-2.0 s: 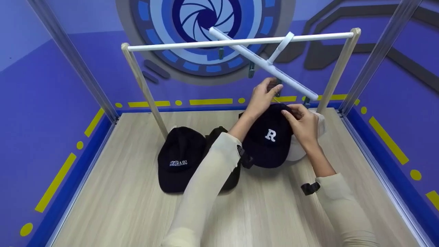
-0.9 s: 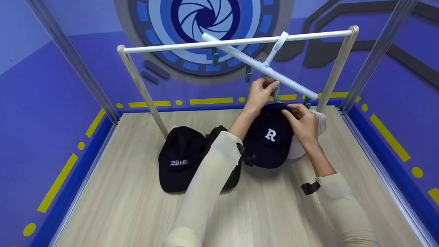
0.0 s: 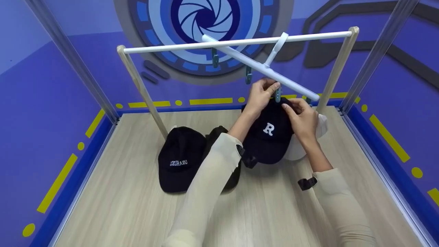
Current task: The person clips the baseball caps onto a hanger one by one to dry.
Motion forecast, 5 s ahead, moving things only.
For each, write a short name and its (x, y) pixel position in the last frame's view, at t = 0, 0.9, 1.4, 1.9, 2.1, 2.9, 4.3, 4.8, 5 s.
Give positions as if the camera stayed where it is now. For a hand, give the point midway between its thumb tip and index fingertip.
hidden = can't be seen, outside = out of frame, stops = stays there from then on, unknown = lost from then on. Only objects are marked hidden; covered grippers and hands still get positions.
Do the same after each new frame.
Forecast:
navy cap with white R: (268, 131) (268, 129) (268, 129) (266, 127) (267, 125) (268, 118) (267, 114) stops
left hand: (281, 87) (281, 87) (280, 88) (277, 91) (275, 98) (248, 121) (225, 141) (222, 144) (221, 145)
right hand: (287, 105) (287, 102) (286, 102) (286, 104) (288, 105) (290, 111) (263, 139) (257, 142) (255, 142)

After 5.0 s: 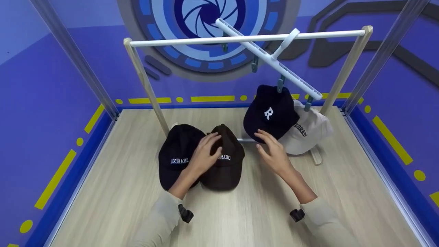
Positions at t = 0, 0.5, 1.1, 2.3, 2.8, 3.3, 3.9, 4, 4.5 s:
left hand: (223, 144) (217, 142) (213, 139) (214, 128) (217, 128) (218, 129) (216, 134) stops
right hand: (258, 142) (253, 142) (245, 141) (236, 137) (235, 134) (230, 132) (231, 136) stops

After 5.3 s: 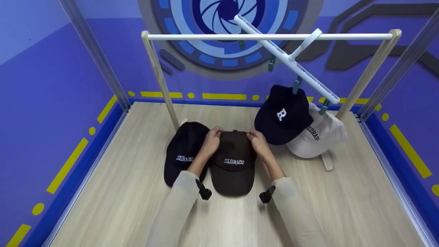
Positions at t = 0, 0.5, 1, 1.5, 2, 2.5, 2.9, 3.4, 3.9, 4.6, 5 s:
left hand: (226, 135) (232, 136) (234, 136) (234, 135) (234, 136) (236, 134) (237, 133) (238, 132) (239, 131) stops

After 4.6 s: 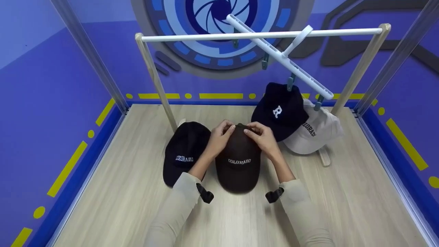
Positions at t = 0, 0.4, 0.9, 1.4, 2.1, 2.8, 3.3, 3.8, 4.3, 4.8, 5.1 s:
brown Colorado cap: (238, 159) (239, 158) (240, 154) (241, 150) (240, 139) (244, 132) (240, 135) (244, 138) (247, 132) (255, 124) (255, 122)
left hand: (237, 129) (238, 127) (240, 124) (241, 119) (246, 107) (254, 99) (251, 103) (253, 108) (255, 101) (264, 91) (264, 87)
right hand: (247, 132) (247, 130) (249, 126) (251, 122) (256, 112) (263, 105) (261, 108) (262, 111) (263, 106) (271, 97) (272, 93)

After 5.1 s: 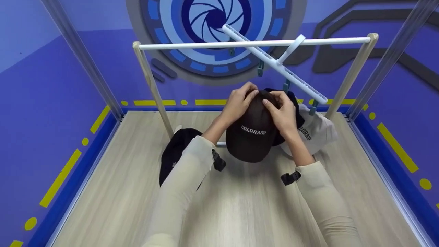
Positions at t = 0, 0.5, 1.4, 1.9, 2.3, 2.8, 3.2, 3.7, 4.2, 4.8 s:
brown Colorado cap: (252, 128) (254, 124) (257, 127) (260, 129) (260, 128) (261, 128) (259, 129) (259, 129) (256, 124) (253, 117)
light blue clip hanger: (276, 64) (276, 64) (274, 69) (276, 75) (278, 75) (279, 75) (279, 76) (278, 76) (274, 71) (274, 71)
left hand: (260, 93) (261, 73) (263, 75) (261, 84) (263, 86) (264, 87) (263, 88) (262, 89) (257, 92) (246, 105)

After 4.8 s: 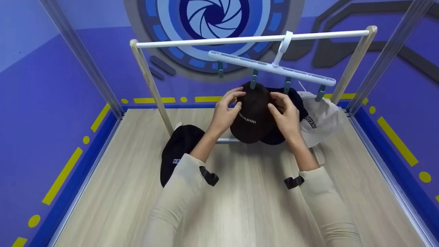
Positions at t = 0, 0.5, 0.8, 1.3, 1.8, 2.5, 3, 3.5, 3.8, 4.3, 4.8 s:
brown Colorado cap: (252, 113) (251, 104) stops
black Colorado cap: (179, 151) (179, 151) (179, 151) (179, 151) (179, 151) (179, 151) (179, 151) (179, 151) (186, 155) (185, 154) (187, 157)
left hand: (245, 101) (229, 117) (217, 124) (199, 131) (190, 135) (179, 138) (176, 138) (171, 140) (171, 140) (173, 140) (176, 142)
right hand: (273, 102) (268, 109) (263, 114) (253, 122) (246, 128) (229, 140) (223, 144) (217, 145) stops

